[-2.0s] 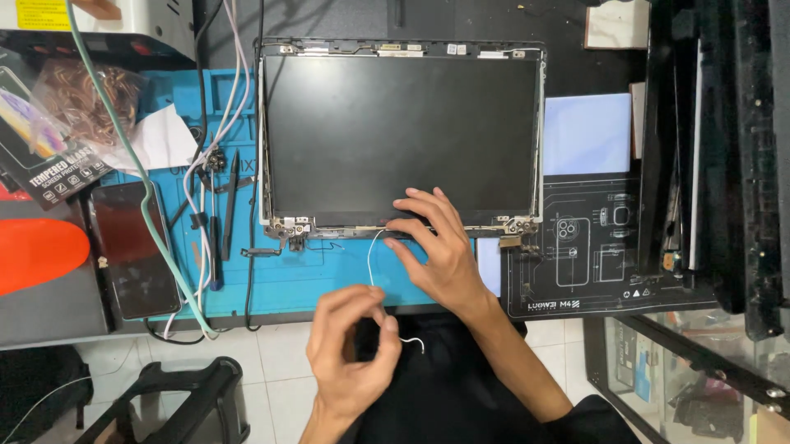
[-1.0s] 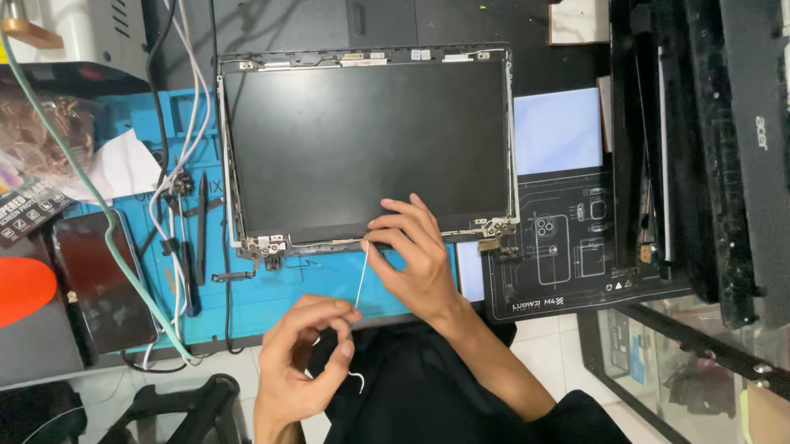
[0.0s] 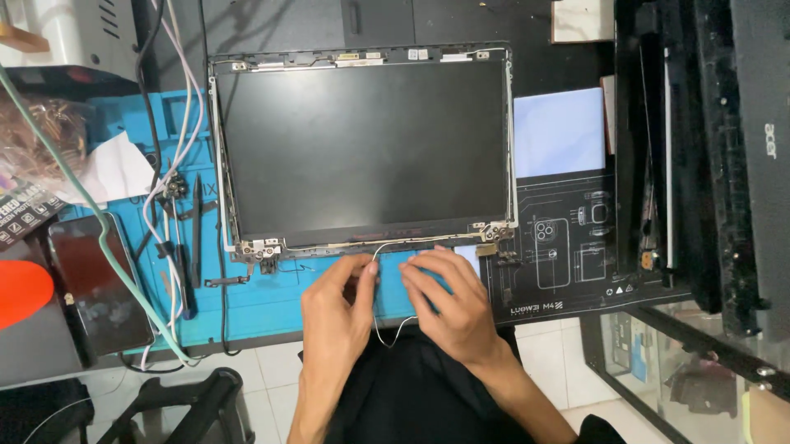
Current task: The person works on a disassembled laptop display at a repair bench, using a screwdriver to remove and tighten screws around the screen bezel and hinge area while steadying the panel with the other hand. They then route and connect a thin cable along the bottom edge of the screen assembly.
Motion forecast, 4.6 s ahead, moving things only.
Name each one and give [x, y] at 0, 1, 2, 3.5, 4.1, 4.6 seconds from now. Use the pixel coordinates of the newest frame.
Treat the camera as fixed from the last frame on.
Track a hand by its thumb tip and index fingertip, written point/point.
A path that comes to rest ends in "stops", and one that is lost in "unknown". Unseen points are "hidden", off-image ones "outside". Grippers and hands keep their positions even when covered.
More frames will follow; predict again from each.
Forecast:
thin white antenna cable: [375, 257] [397, 245] [405, 249] [450, 236] [448, 236] [459, 242]
left hand: [371, 265]/[368, 260] [387, 259]/[388, 252] [401, 262]/[394, 257] [439, 231]/[437, 230] [437, 231]/[435, 228] [455, 252]/[451, 245]
right hand: [403, 286]/[400, 271] [417, 279]/[414, 257] [419, 281]/[415, 260] [489, 262]/[490, 251] [485, 263]/[476, 253] [492, 266]/[487, 256]

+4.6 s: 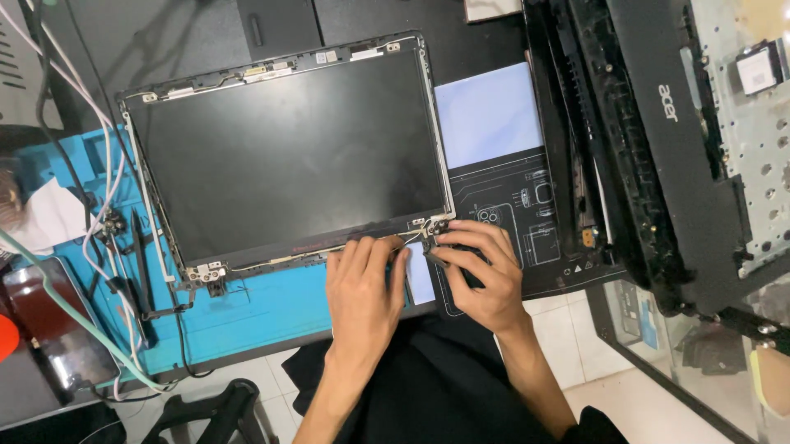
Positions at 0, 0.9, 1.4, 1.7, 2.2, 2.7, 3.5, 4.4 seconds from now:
thin white antenna cable: [409, 241] [418, 249] [419, 264] [422, 263] [435, 260] [430, 258] [451, 263] [474, 247]
left hand: [404, 253]/[398, 246] [410, 257]/[406, 254] [413, 271]/[411, 254] [417, 267]/[412, 256] [428, 271]/[422, 269] [420, 266]/[415, 265] [453, 285]/[451, 276] [455, 276]/[440, 271]
right hand: [450, 258]/[439, 250] [429, 265]/[430, 255] [427, 262]/[431, 259] [425, 262]/[432, 256] [442, 266]/[444, 252] [457, 252]/[462, 249] [453, 258]/[471, 217] [456, 236]/[459, 228]

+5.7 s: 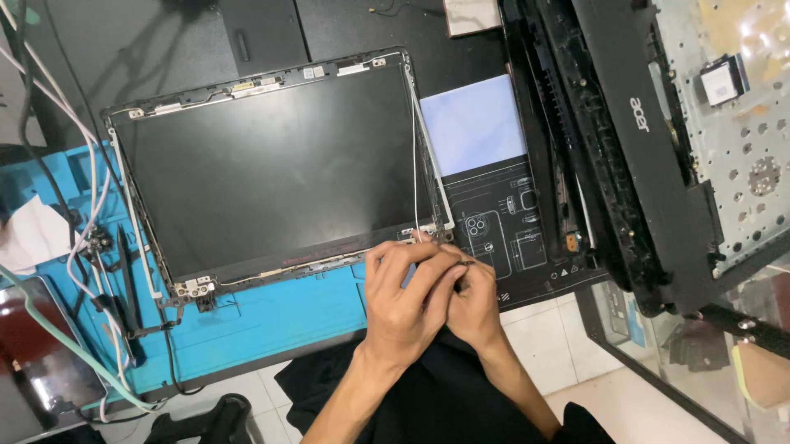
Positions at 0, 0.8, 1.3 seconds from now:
left hand: [458, 267]/[453, 256] [392, 179]/[389, 150] [409, 188]/[404, 157]

